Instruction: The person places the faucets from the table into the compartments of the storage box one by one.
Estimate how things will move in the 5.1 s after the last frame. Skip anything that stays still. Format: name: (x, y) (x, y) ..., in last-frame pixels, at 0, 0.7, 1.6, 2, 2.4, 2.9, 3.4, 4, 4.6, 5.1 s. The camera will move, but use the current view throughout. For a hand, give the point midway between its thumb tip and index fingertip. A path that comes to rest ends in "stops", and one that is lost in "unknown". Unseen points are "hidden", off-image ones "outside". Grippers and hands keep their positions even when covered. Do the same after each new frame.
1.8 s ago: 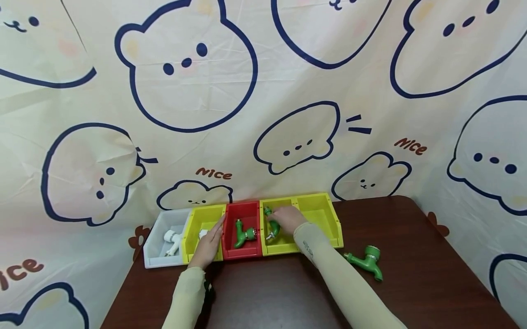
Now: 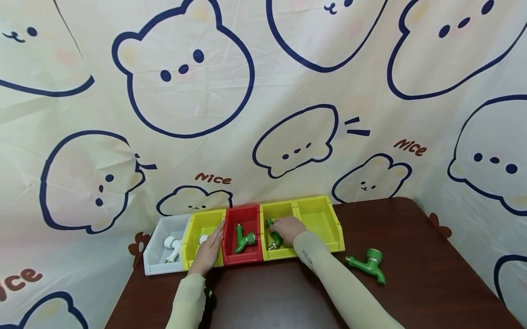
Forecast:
green plastic faucet: (370, 267) (370, 267) (370, 267) (370, 267) (370, 267) (370, 267) (365, 265) (365, 265) (360, 252) (340, 233)
right hand: (271, 237) (271, 236) (272, 237) (279, 227) (304, 230) (343, 246) (353, 264) (355, 267) (351, 251) (335, 235)

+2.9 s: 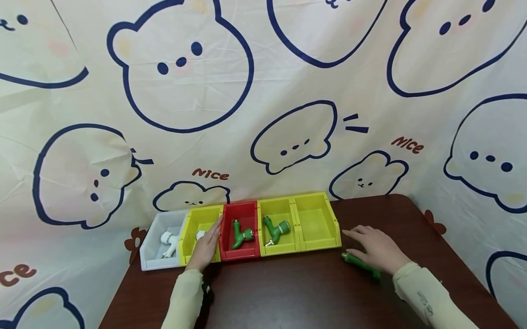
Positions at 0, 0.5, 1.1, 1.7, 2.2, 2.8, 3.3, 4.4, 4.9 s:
green plastic faucet: (362, 263) (363, 261) (363, 262) (359, 248) (340, 230) (324, 216) (315, 209) (308, 211) (306, 212)
right hand: (340, 243) (349, 260) (352, 263) (348, 247) (332, 232) (316, 220) (309, 214) (301, 214) (301, 218)

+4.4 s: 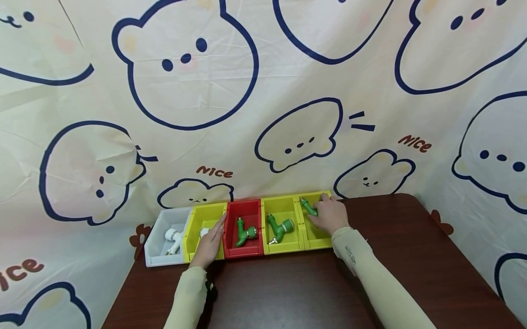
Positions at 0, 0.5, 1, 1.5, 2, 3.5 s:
green plastic faucet: (312, 210) (310, 211) (309, 213) (309, 217) (309, 220) (309, 222)
right hand: (305, 213) (305, 217) (305, 220) (305, 225) stops

